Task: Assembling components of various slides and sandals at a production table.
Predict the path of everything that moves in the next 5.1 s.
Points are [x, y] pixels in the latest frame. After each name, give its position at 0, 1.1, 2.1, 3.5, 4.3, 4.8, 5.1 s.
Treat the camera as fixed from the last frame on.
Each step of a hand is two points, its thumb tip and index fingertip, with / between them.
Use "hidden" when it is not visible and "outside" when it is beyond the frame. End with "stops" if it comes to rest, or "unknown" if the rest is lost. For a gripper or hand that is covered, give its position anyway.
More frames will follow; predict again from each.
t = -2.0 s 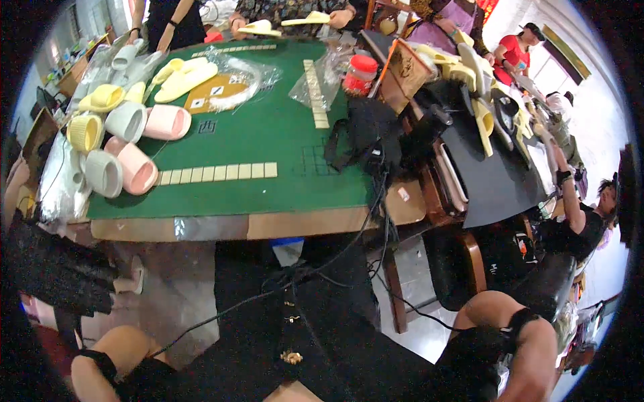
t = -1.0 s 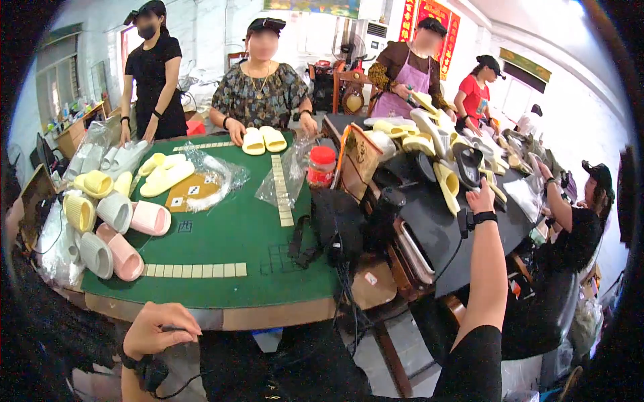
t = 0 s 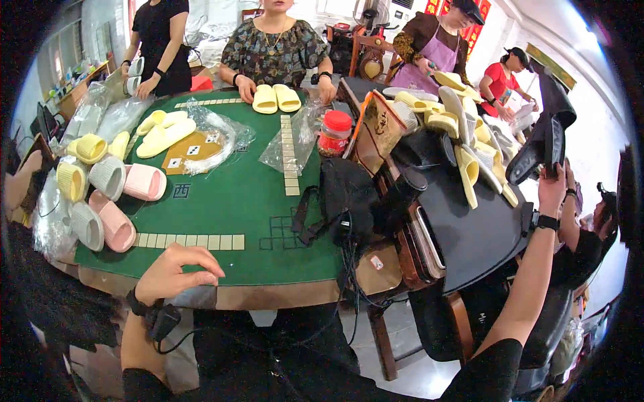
pair of black slides: [544, 129] [219, 257] [237, 227] [231, 197] stops
left hand: [216, 280]/[220, 276] [157, 284]/[152, 263] [219, 216]/[219, 192] [222, 201]/[213, 193] [232, 222]/[228, 217] stops
right hand: [559, 168]/[557, 162] [259, 221]/[255, 221] [250, 226]/[222, 190] [237, 230]/[232, 226] [236, 205]/[236, 201] stops

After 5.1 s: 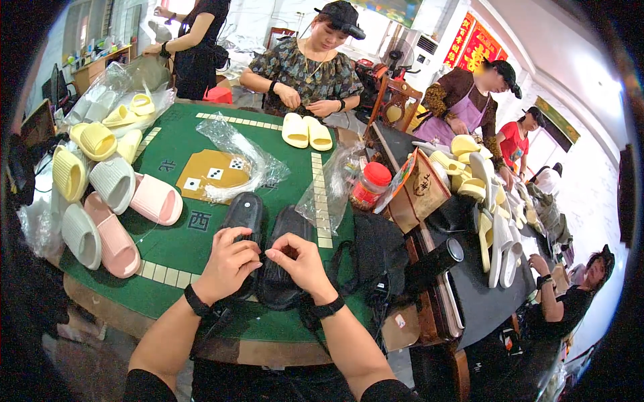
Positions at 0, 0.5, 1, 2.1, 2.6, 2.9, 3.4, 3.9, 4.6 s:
pair of black slides: [266, 239] [264, 244] [261, 242] [260, 247] [263, 243] [259, 248] stops
left hand: [259, 266]/[254, 262] [259, 262]/[253, 260] [263, 263]/[261, 260] [264, 260]/[263, 257] [269, 255]/[265, 253] [266, 251]/[264, 248] [268, 251]/[264, 250] [269, 249]/[267, 246] [270, 250]/[267, 245]
right hand: [268, 252]/[273, 252] [263, 258]/[273, 258] [266, 257]/[275, 257] [270, 268]/[274, 262] [275, 263]/[278, 262] stops

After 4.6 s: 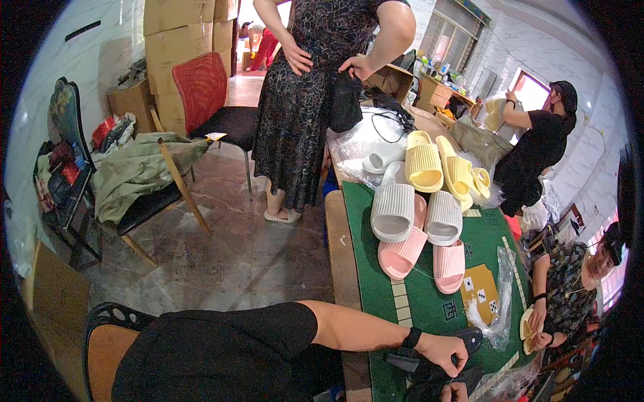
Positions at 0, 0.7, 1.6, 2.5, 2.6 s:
left hand: [452, 376]/[452, 371] [443, 373]/[446, 369] [442, 359]/[442, 354] [443, 369]/[445, 365] [443, 369]/[445, 365]
right hand: [449, 386]/[448, 388] [437, 386]/[439, 385] [438, 374]/[439, 373] [439, 384]/[441, 383] [439, 384]/[441, 383]

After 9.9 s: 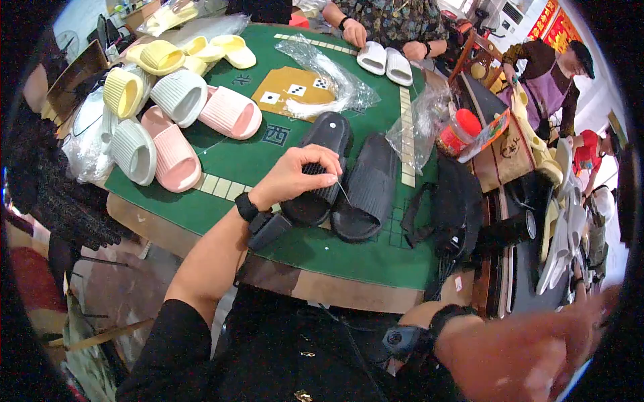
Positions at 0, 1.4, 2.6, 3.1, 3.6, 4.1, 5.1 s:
left hand: [334, 182]/[331, 179] [338, 183]/[334, 178] [326, 181]/[325, 177] [326, 178]/[323, 174] [326, 180]/[322, 177] [326, 179]/[323, 176] [366, 179]/[351, 162]

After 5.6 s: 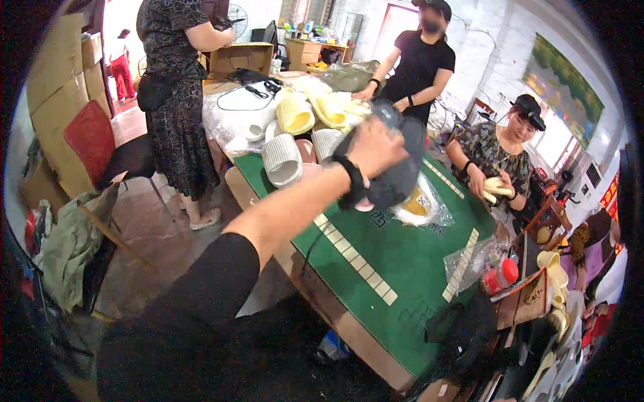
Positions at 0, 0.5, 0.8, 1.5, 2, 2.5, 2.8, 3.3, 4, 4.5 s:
pair of black slides: [390, 161] [363, 140] stops
pair of white slides: hidden hidden [565, 366] [559, 373] hidden hidden [598, 291] [442, 279] [410, 264] [402, 269]
left hand: [399, 159]/[391, 149] [361, 283]/[381, 266] [343, 310]/[363, 295] [334, 307]/[353, 294] [340, 303]/[355, 290] [335, 305]/[353, 292] [343, 305]/[363, 287] [383, 273]/[415, 243] [394, 259]/[391, 231] [403, 272]/[398, 244]

